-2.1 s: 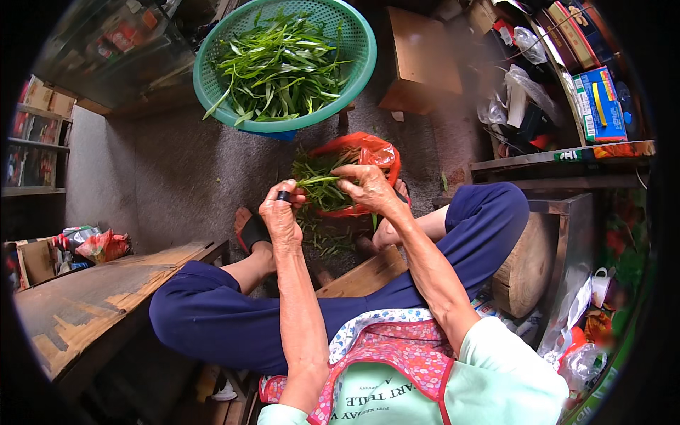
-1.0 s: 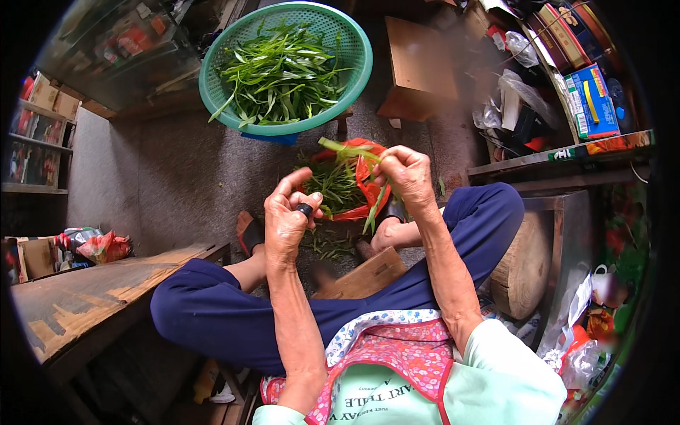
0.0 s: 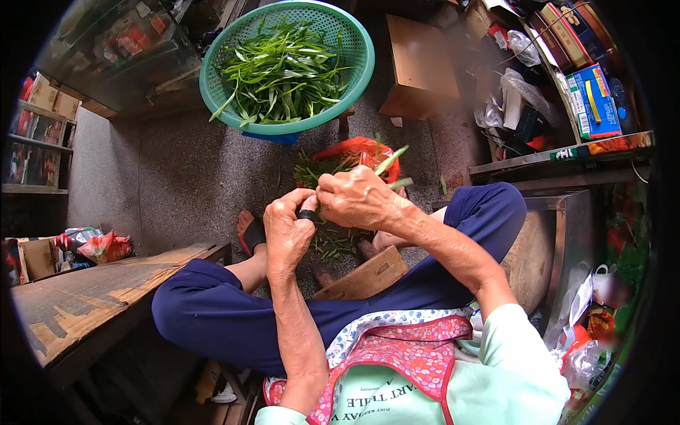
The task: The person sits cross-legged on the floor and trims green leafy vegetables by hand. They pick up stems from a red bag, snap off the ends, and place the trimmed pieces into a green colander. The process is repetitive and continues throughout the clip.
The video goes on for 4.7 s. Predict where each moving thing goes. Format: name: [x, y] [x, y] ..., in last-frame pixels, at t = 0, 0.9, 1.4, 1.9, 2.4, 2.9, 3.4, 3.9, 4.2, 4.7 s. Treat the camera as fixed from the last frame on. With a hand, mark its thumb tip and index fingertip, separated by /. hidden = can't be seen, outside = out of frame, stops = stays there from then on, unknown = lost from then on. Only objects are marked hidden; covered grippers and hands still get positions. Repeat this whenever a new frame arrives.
bunch of leafy green stems: hidden hidden [334, 188] [341, 184] [356, 204] [350, 206] [342, 202] [346, 198] [340, 189] [331, 181]
left hand: [314, 200]/[315, 196] [300, 212]/[299, 206] [320, 198]/[319, 184] [322, 201]/[319, 190] [327, 209]/[330, 200] [337, 208]/[339, 207] [320, 191]/[324, 197] [317, 193]/[319, 199] [308, 192]/[310, 191] [299, 192]/[299, 188]
right hand: [325, 205]/[331, 199] [318, 181]/[319, 177] [349, 179]/[346, 177] [366, 174]/[363, 178] [380, 187]/[372, 193] [352, 199]/[346, 193] [344, 194]/[340, 190] [346, 218]/[338, 190] [352, 208]/[349, 207] [319, 64]/[302, 42]

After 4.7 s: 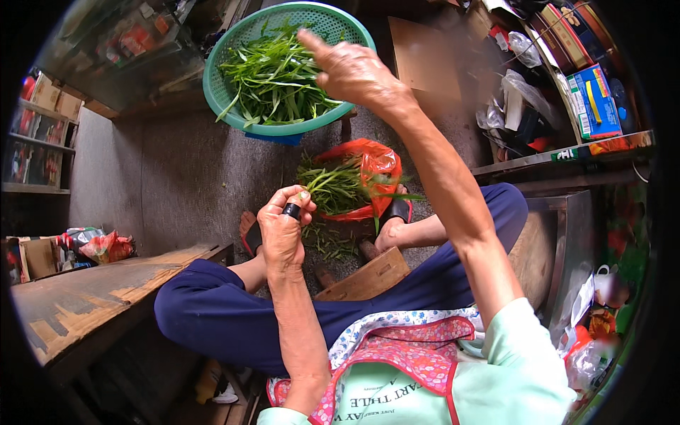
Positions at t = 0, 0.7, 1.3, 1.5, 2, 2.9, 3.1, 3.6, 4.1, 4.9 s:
bunch of leafy green stems: [335, 183] [341, 210] [330, 217] [320, 195] hidden hidden hidden hidden hidden hidden
leafy green sprig: hidden hidden hidden hidden hidden [345, 193] [334, 179] [326, 174] [343, 202] [346, 221]
left hand: [303, 194]/[303, 189] [315, 192]/[315, 187] [306, 188]/[310, 187] [303, 189]/[305, 186] [301, 218]/[292, 213] [321, 194]/[320, 175] [311, 198]/[312, 193] [302, 197]/[304, 195] [313, 212]/[313, 208] [317, 200]/[320, 195]
right hand: [323, 67]/[306, 44] [323, 167]/[321, 173] [309, 193]/[319, 195] [315, 170]/[327, 169] [318, 66]/[320, 54] [352, 184]/[351, 193] [352, 175]/[339, 171] [350, 176]/[343, 172] [359, 201]/[360, 194] [326, 192]/[327, 189]

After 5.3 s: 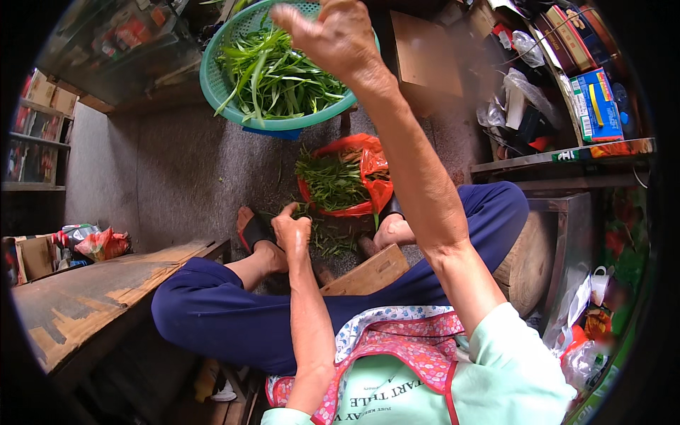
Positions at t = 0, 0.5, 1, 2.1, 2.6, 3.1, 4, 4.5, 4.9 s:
leafy green sprig: hidden hidden hidden hidden [337, 187] [337, 167] [327, 38] hidden hidden
left hand: [303, 217]/[295, 203] [327, 205]/[316, 196] [319, 209]/[313, 208] [319, 206]/[310, 193] [307, 207]/[313, 199] [305, 197]/[308, 185] [276, 206]/[271, 199] [324, 195]/[320, 188] [322, 204]/[318, 196]
right hand: [284, 13]/outside [401, 183]/[403, 185] [314, 177]/[310, 169] [350, 205]/[341, 195] [363, 175]/[356, 165] [363, 160]/[359, 148] [371, 20]/[376, 1] [355, 184]/[357, 182] [357, 195]/[358, 195]

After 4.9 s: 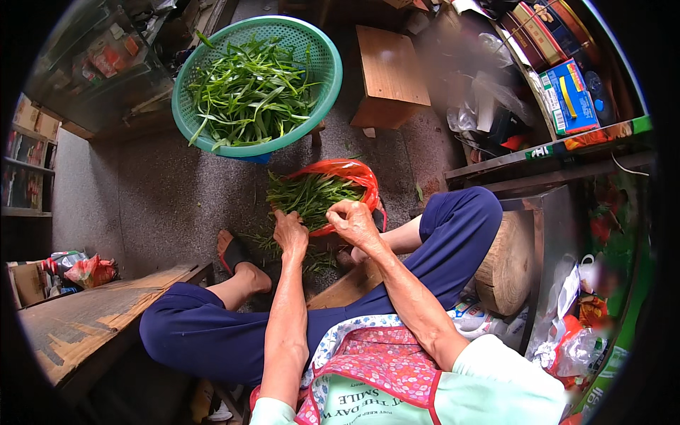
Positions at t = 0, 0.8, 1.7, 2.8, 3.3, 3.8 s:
left hand: [299, 223]/[295, 216] [301, 222]/[299, 212] [283, 232]/[280, 231] [294, 223]/[292, 207] [282, 213]/[284, 208] [282, 203]/[281, 201]
right hand: [330, 213]/[332, 212] [326, 212]/[315, 192] [255, 89]/[255, 52] [322, 212]/[317, 200] [336, 217]/[327, 195] [305, 205]/[304, 198]

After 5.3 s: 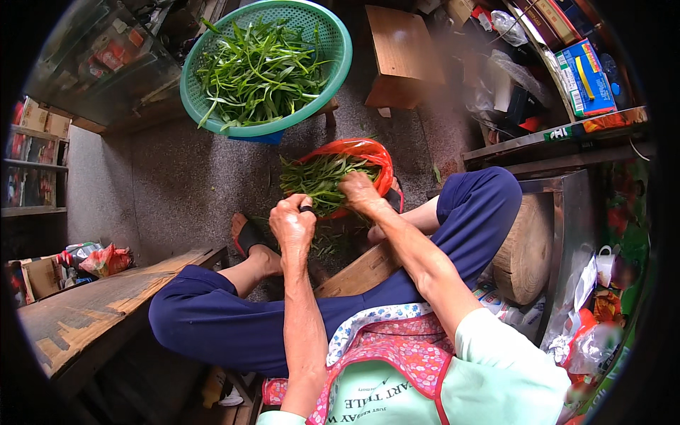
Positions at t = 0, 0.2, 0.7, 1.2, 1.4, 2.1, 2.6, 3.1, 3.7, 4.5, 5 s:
red plastic bag: [342, 172] [342, 172] [342, 172] [342, 172] [342, 172] [342, 172] [342, 172] [342, 172] [342, 172] [342, 172] [295, 147]
bunch of leafy green stems: [327, 194] [319, 177] [378, 185] [391, 190] [343, 210] [252, 113] hidden hidden hidden hidden hidden
leafy green sprig: hidden hidden hidden hidden hidden hidden hidden [329, 169] [377, 194] hidden hidden
left hand: [306, 199]/[303, 195] [280, 193]/[287, 199] [300, 198]/[311, 202] [313, 202]/[319, 210] [306, 193]/[313, 198] [261, 205]/[260, 195] [286, 211]/[283, 202] [299, 197]/[297, 188] [295, 211]/[300, 199] [291, 221]/[284, 217] [291, 208]/[284, 207]
right hand: [344, 200]/[339, 190] [357, 188]/[351, 176] [310, 202]/[306, 195] [319, 206]/[321, 201] [325, 175]/[324, 176] [263, 53]/[268, 46] [333, 209]/[332, 195] [335, 173]/[327, 172] [307, 200]/[310, 196] [285, 168]/[282, 165] [319, 185]/[306, 171]

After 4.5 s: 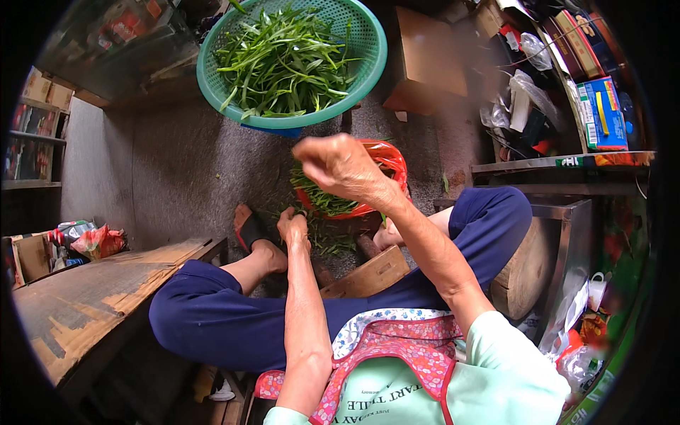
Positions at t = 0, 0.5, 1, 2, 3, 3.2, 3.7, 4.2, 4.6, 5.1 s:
red plastic bag: [367, 178] [331, 146] [340, 151] [367, 177] stops
bunch of leafy green stems: hidden hidden [323, 183] [346, 192] [354, 228] [348, 238] [338, 235] stops
left hand: [299, 214]/[292, 208] [301, 201]/[293, 198] [304, 181]/[299, 174] [311, 200]/[310, 191] [343, 217]/[347, 200] [338, 216]/[341, 208] [299, 209]/[301, 201] [298, 202]/[300, 194] [322, 208]/[325, 209] [313, 206]/[315, 205]
right hand: [311, 162]/[308, 159] [331, 180]/[320, 165] [341, 176]/[336, 168] [374, 178]/[359, 161] [357, 213]/[357, 211] [341, 220]/[354, 214] [335, 110]/[338, 105] [317, 214]/[315, 213] [327, 220]/[335, 214] [332, 208]/[329, 211]

